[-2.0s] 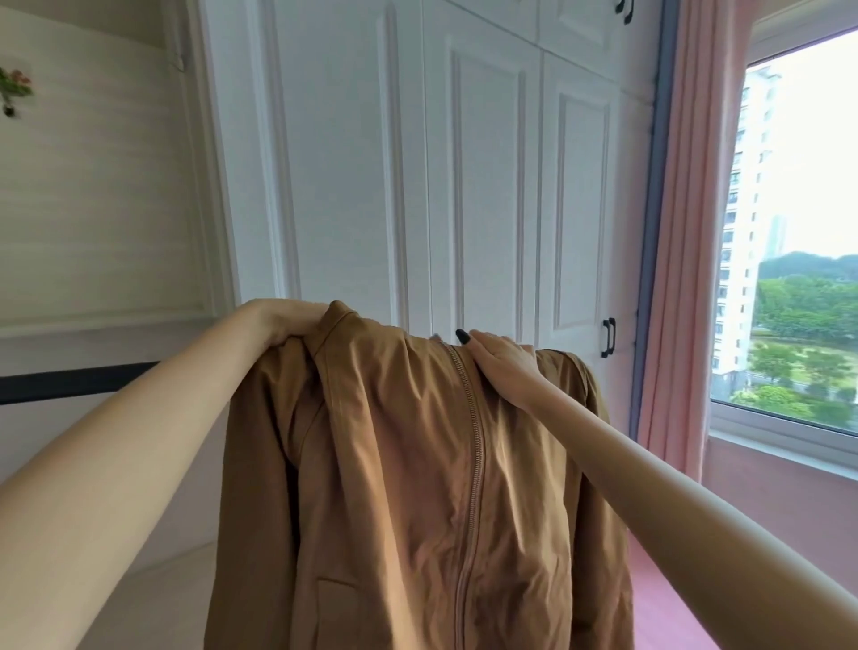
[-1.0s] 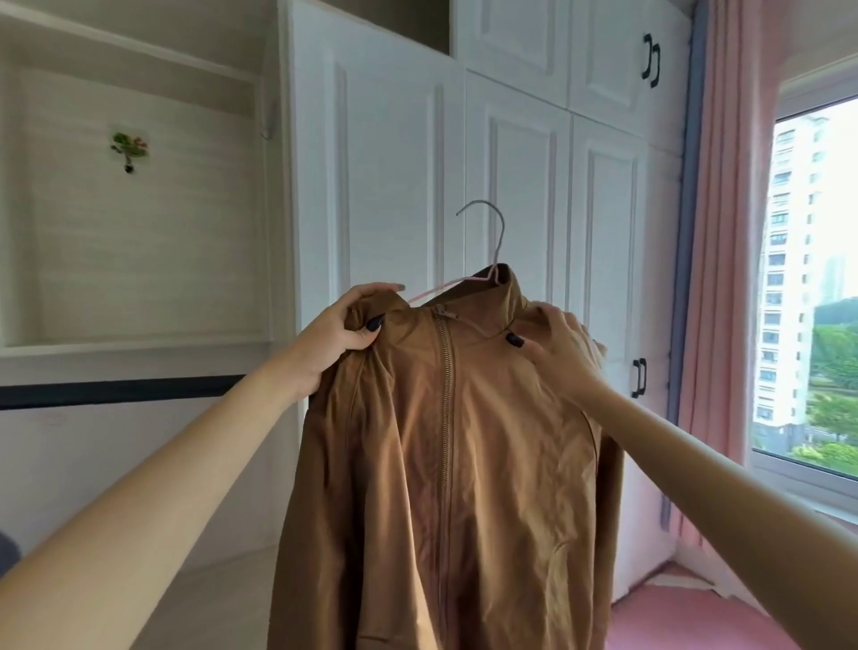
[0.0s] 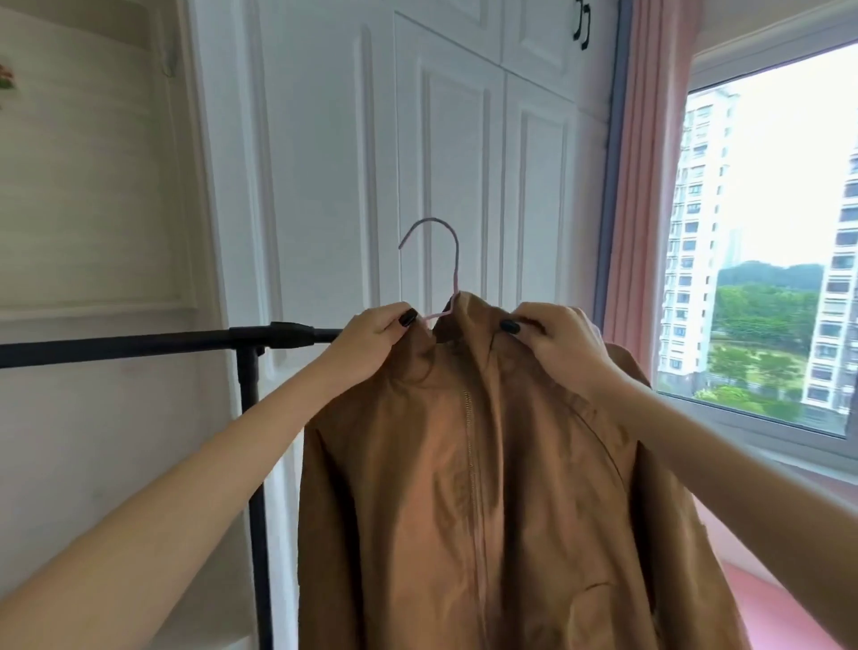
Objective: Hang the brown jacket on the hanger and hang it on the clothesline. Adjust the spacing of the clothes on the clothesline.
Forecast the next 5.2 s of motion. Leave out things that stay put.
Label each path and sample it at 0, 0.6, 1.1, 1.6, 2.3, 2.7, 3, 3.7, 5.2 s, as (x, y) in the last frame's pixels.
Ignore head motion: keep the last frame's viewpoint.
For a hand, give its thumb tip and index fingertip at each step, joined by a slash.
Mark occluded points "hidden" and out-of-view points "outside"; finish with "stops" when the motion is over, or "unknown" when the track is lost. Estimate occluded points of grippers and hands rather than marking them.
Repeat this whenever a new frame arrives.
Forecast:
brown jacket on a pink hanger: (489, 489) outside outside outside outside outside outside outside hidden
charcoal hoodie on a hanger: hidden outside outside outside outside (38, 647) (109, 636) (92, 648) outside
left hand: (407, 315)/(426, 335) (172, 432)/(173, 467) outside outside outside outside/(12, 438) (25, 475)/(43, 443) (49, 482)/(35, 421) outside
right hand: (517, 320)/(505, 333) (269, 503)/(289, 494) outside outside (101, 440)/(80, 473) (145, 436)/(136, 470) (173, 431)/(168, 468) (180, 431)/(181, 456) outside

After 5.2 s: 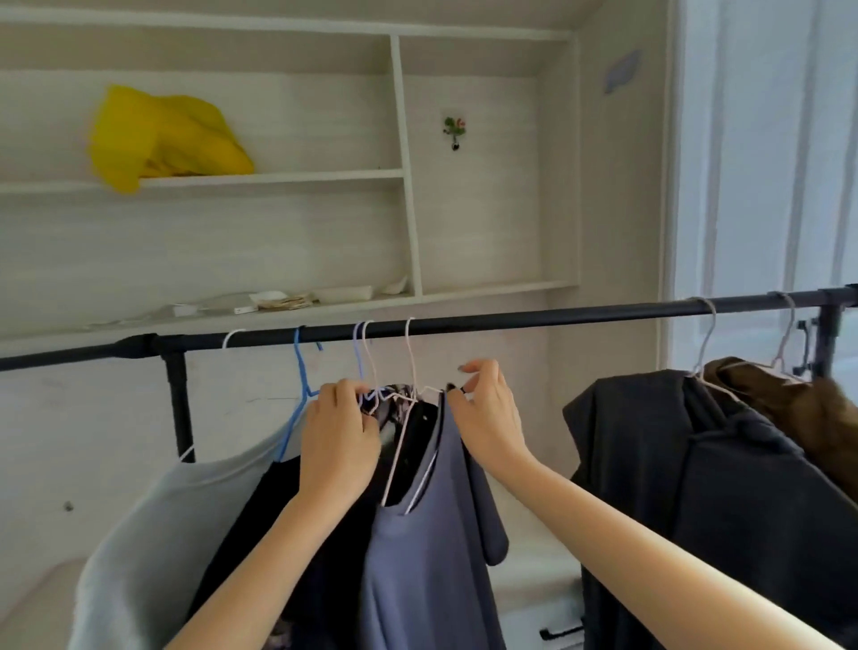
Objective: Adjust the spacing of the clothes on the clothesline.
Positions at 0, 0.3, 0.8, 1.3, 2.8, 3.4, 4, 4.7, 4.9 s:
gray-purple T-shirt on a hanger: (432, 543) (403, 543) (440, 513) (516, 517) (635, 520) stops
dark navy T-shirt on a hanger: (346, 563) (332, 558) (390, 515) (404, 515) (420, 520) (398, 566) (434, 550) (546, 549) (566, 551)
camouflage patterned shirt on a hanger: (391, 409) (357, 421) (391, 396) (396, 420) (397, 432) (324, 572) (377, 531) (416, 519) (424, 518)
left hand: (360, 413)/(365, 387) (349, 423)/(348, 412) (383, 405)/(373, 397) (380, 405)/(379, 405) (383, 403)/(387, 393) (366, 407)/(384, 398) (389, 406)/(396, 394) (396, 400)/(401, 390) (400, 403)/(405, 394)
right hand: (454, 386)/(462, 368) (386, 421)/(409, 357) (421, 405)/(414, 397) (492, 393)/(487, 389) (508, 349)/(507, 311) (384, 423)/(378, 433) (417, 421)/(407, 431) (535, 395)/(533, 416) (553, 394)/(557, 414)

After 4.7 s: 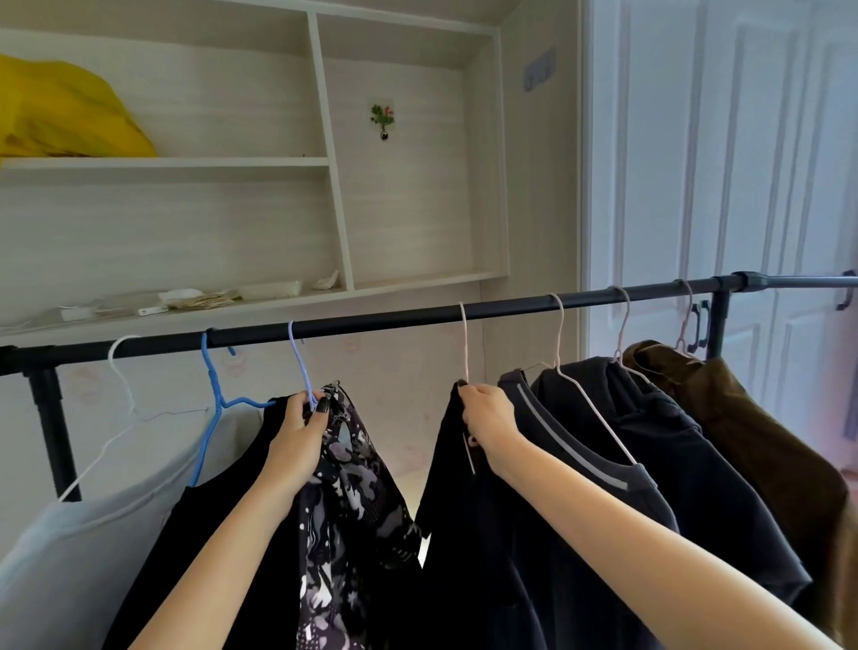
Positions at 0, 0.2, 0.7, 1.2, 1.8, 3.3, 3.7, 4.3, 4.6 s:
dark navy T-shirt on a hanger: (476, 536) (495, 535) (514, 531) (516, 530) (467, 530) (467, 530) (467, 530) (467, 530) (507, 530)
camouflage patterned shirt on a hanger: (346, 523) (355, 521) (398, 522) (419, 527) (411, 531) (371, 530) (361, 534) (358, 545) (390, 535)
black T-shirt on a blue hanger: (194, 543) (194, 543) (194, 543) (194, 543) (194, 543) (276, 567) (260, 575) (226, 533) (226, 533)
left hand: (323, 400)/(329, 390) (327, 404)/(333, 394) (366, 408)/(375, 392) (401, 413)/(404, 385) (349, 375)/(324, 350) (265, 411)/(276, 440) (269, 430)/(270, 468) (345, 415)/(323, 367) (352, 423)/(352, 381)
right hand: (464, 386)/(462, 407) (481, 384)/(485, 404) (487, 381)/(488, 403) (481, 384)/(489, 401) (468, 342)/(478, 337) (363, 388)/(355, 367) (349, 391)/(341, 371) (461, 357)/(463, 327) (487, 365)/(504, 341)

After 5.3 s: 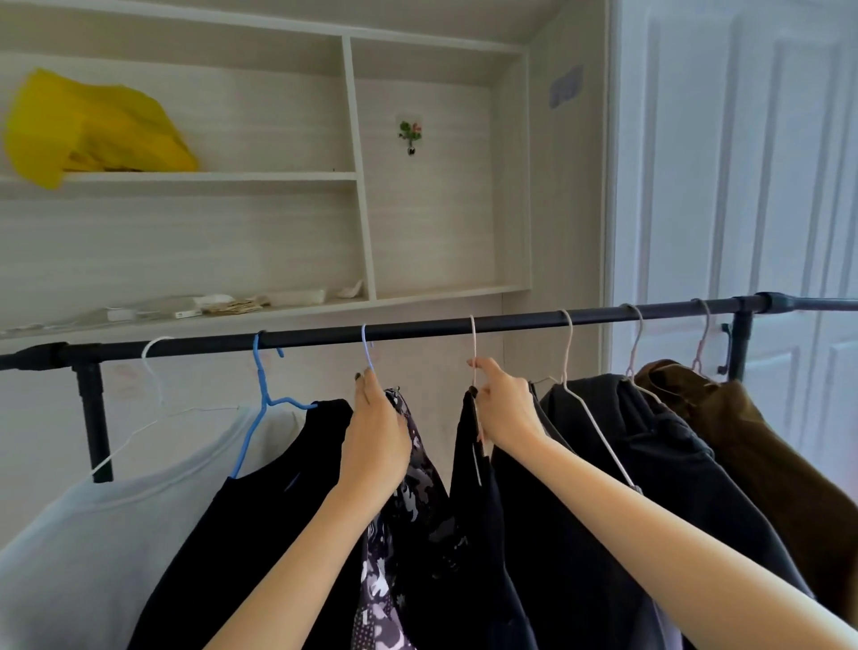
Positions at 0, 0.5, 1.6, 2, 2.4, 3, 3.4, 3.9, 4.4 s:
charcoal hoodie on a hanger: (684, 482) (684, 482) (684, 482) (651, 515) (647, 517) (637, 515) (629, 541) stops
gray-purple T-shirt on a hanger: (590, 543) (590, 543) (590, 543) (590, 543) (567, 528) (568, 530) (521, 500) stops
dark navy T-shirt on a hanger: (483, 536) (466, 533) (454, 531) stops
camouflage patterned shirt on a hanger: (402, 529) (427, 486) stops
black T-shirt on a blue hanger: (241, 536) (241, 536) (241, 536) (241, 536) (241, 536) (241, 536) (241, 536) (241, 536) (222, 592)
light gray sweatshirt on a white hanger: (87, 556) (87, 556) (87, 556) (87, 556) (87, 556) (87, 556) (87, 556) (87, 556) (45, 626)
left hand: (390, 410)/(369, 363) (387, 399)/(360, 340) (450, 434)/(452, 414) (460, 420)/(434, 374) (547, 435)/(513, 387) (558, 452)/(535, 387) (385, 370)/(376, 324) (125, 431)/(109, 389) (90, 484)/(97, 472)
right hand: (492, 391)/(475, 360) (488, 374)/(491, 342) (569, 374)/(573, 346) (627, 404)/(622, 352) (609, 402)/(604, 349) (597, 401)/(602, 350) (522, 364)/(517, 322) (316, 361)/(311, 325) (240, 373)/(245, 330)

